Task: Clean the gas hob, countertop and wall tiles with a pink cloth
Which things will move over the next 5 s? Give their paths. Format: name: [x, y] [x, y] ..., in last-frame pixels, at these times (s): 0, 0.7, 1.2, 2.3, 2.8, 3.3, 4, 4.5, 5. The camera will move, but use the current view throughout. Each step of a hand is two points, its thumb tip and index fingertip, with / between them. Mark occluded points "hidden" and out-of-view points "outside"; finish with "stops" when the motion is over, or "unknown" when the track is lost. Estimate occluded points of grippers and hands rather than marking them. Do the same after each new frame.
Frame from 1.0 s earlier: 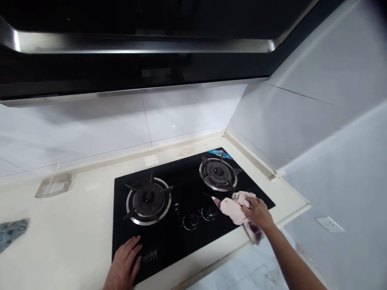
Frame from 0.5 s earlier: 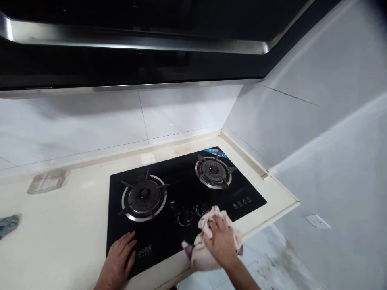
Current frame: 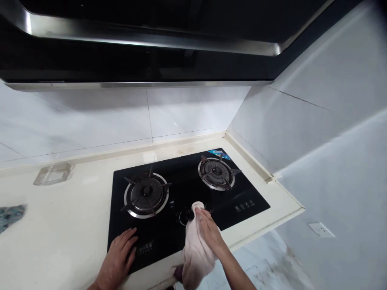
pink cloth: [196, 248] [199, 249] [171, 257] [176, 213] [187, 195] [194, 200] [197, 202] [198, 223] [227, 240]
left hand: [134, 248]/[139, 239] [197, 258]/[192, 237] [156, 259]/[166, 244] [178, 233]/[180, 211] [181, 198]/[186, 194] [195, 198]/[193, 196] [198, 195]/[200, 197] [209, 217]/[209, 217] [213, 264]/[219, 267]
right hand: [201, 216]/[194, 210] [194, 231]/[195, 216] [171, 234]/[168, 227] [187, 205]/[193, 203] [197, 212]/[197, 198] [199, 228]/[198, 213] [199, 225]/[201, 214] [204, 246]/[201, 240] [248, 240]/[247, 236]

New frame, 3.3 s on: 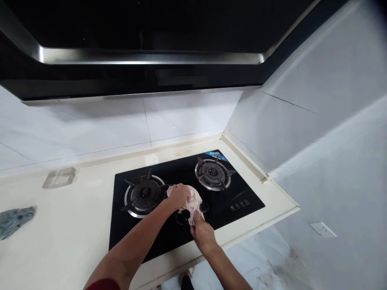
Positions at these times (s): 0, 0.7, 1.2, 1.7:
pink cloth: [191, 201] [194, 203] [195, 222] [222, 238]
left hand: [192, 199]/[190, 197] [194, 196]/[196, 198] [204, 216]/[205, 217] [207, 260]/[213, 263]
right hand: [195, 227]/[195, 213] [196, 225]/[197, 214] [200, 244]/[198, 239] [241, 238]/[241, 234]

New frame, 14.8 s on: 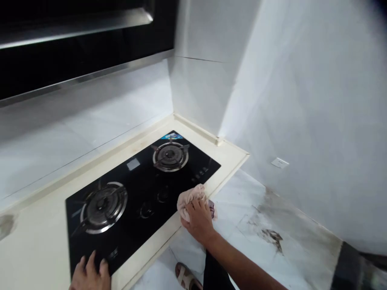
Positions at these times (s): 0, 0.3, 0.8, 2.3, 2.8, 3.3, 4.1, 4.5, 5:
pink cloth: [193, 201] [140, 257] outside [169, 228] [179, 195] [149, 187] [145, 166] [119, 180] [94, 192]
left hand: [100, 259]/[93, 252] [100, 269]/[97, 260] outside outside [91, 277]/[90, 266] [91, 274]/[87, 266] [94, 275]/[88, 267] [92, 276]/[88, 267] [91, 279]/[89, 267]
right hand: [183, 218]/[185, 206] outside/[130, 278] [108, 279]/[102, 270] [173, 223]/[171, 213] [175, 184]/[170, 181] [139, 185]/[135, 183] [144, 167]/[138, 157] [114, 178]/[114, 173] [94, 195]/[90, 192]

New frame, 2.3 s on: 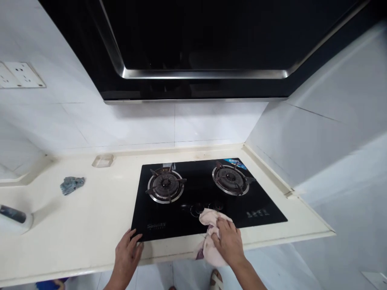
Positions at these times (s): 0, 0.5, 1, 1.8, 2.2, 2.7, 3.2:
pink cloth: [212, 235] [229, 214] [203, 189] [202, 170] [180, 169] [161, 167] [196, 180]
left hand: [139, 242]/[141, 235] [147, 223]/[147, 215] stops
right hand: [218, 233]/[217, 224] [229, 201]/[224, 196] [197, 182]/[193, 179] [202, 170]/[199, 160] [178, 166]/[178, 162] [161, 169]/[158, 166] [195, 182]/[191, 177]

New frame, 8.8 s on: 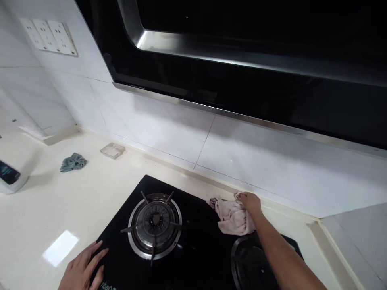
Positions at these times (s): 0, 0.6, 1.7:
left hand: [101, 268]/[106, 251] [100, 267]/[106, 252] [207, 221]/[216, 207]
right hand: [231, 192]/[235, 194] [234, 193]/[234, 196] [231, 205]/[233, 199]

